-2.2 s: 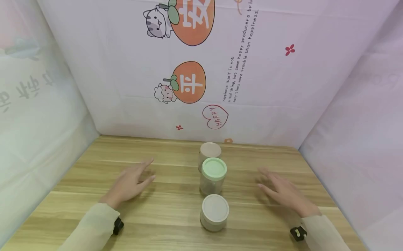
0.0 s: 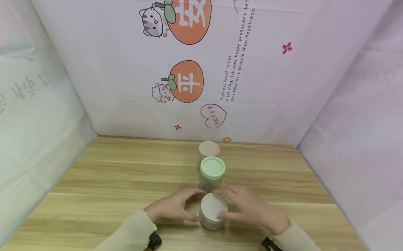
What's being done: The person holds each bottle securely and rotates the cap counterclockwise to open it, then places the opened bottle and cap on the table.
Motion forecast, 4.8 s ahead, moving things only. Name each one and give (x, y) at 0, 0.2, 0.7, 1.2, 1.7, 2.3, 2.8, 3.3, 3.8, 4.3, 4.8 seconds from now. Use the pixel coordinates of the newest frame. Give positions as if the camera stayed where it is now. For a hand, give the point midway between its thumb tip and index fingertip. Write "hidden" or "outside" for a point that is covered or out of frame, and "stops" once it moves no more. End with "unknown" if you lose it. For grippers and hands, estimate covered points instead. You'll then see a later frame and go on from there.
left hand: (207, 205) (212, 208) (219, 211) stops
right hand: (220, 204) (217, 206) (213, 207) (213, 207) (213, 206) (214, 207) (217, 212) (211, 209) (216, 204) (215, 209) (215, 210)

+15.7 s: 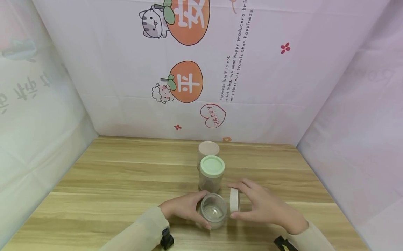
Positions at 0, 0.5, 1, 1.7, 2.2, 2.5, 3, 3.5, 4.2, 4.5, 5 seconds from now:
beige jar lid: (235, 201) (239, 207) (240, 213) (241, 218) stops
left hand: (216, 213) (217, 213) (217, 213) (216, 213) (217, 213) (218, 212) (215, 204) (205, 185) (211, 171) (215, 171) (219, 171)
right hand: (232, 200) (237, 204) (241, 211) (243, 217) (246, 220) (245, 219) (243, 218) (243, 218) (242, 219) (242, 218) (242, 214)

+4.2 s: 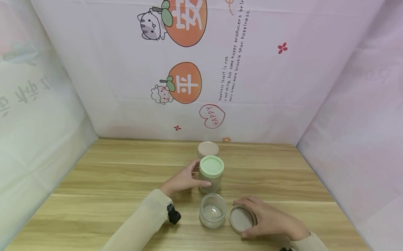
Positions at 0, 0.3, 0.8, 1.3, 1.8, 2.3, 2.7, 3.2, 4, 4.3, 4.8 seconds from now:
right hand: (242, 218) (242, 218) (241, 213) (238, 188) (228, 172) (217, 166) (213, 166) stops

